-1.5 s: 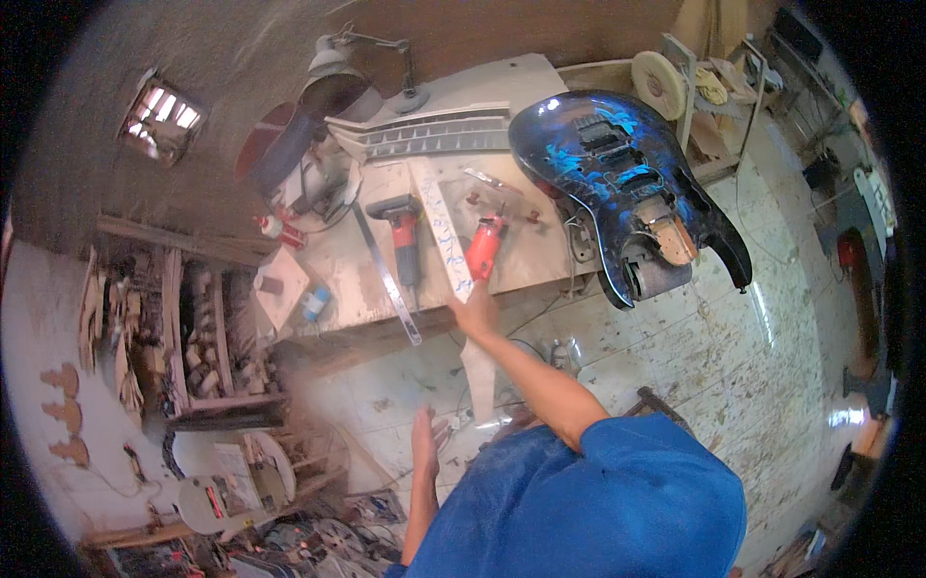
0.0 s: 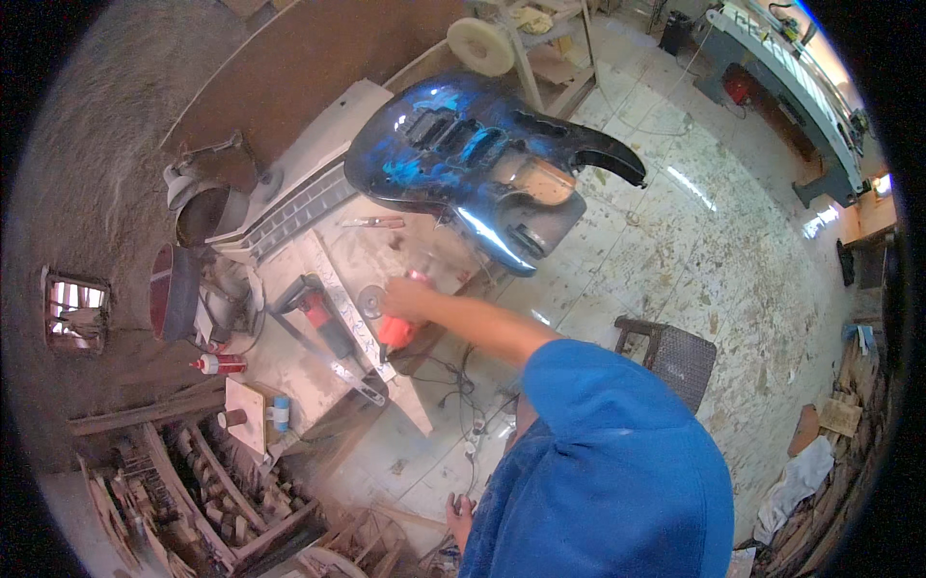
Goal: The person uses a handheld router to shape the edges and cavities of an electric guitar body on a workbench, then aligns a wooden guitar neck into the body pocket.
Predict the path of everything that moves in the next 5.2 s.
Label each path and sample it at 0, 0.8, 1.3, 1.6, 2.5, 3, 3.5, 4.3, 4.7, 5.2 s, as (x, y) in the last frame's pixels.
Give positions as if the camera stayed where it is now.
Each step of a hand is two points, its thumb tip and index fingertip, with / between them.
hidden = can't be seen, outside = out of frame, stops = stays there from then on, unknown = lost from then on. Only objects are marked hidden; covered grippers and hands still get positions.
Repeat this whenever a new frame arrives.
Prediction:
red handheld router: (401, 318) (611, 235) (505, 114) (503, 125) (512, 121) (495, 131) (499, 127) (491, 126) (486, 125) (478, 124)
left hand: (462, 495)/(447, 492) (498, 289)/(436, 256) (508, 227)/(450, 194) (504, 229)/(456, 202) (442, 58)/(447, 53) (488, 217)/(466, 198) (484, 217)/(474, 206) (478, 214)/(465, 202) (473, 211)/(460, 201) (466, 211)/(456, 202)
right hand: (402, 309)/(397, 306) (575, 283)/(570, 175) (468, 130)/(487, 81) (470, 150)/(489, 96) (489, 164)/(467, 125) (482, 166)/(470, 127) (481, 162)/(474, 130) (478, 164)/(465, 126) (475, 168)/(458, 118) (467, 164)/(450, 117)

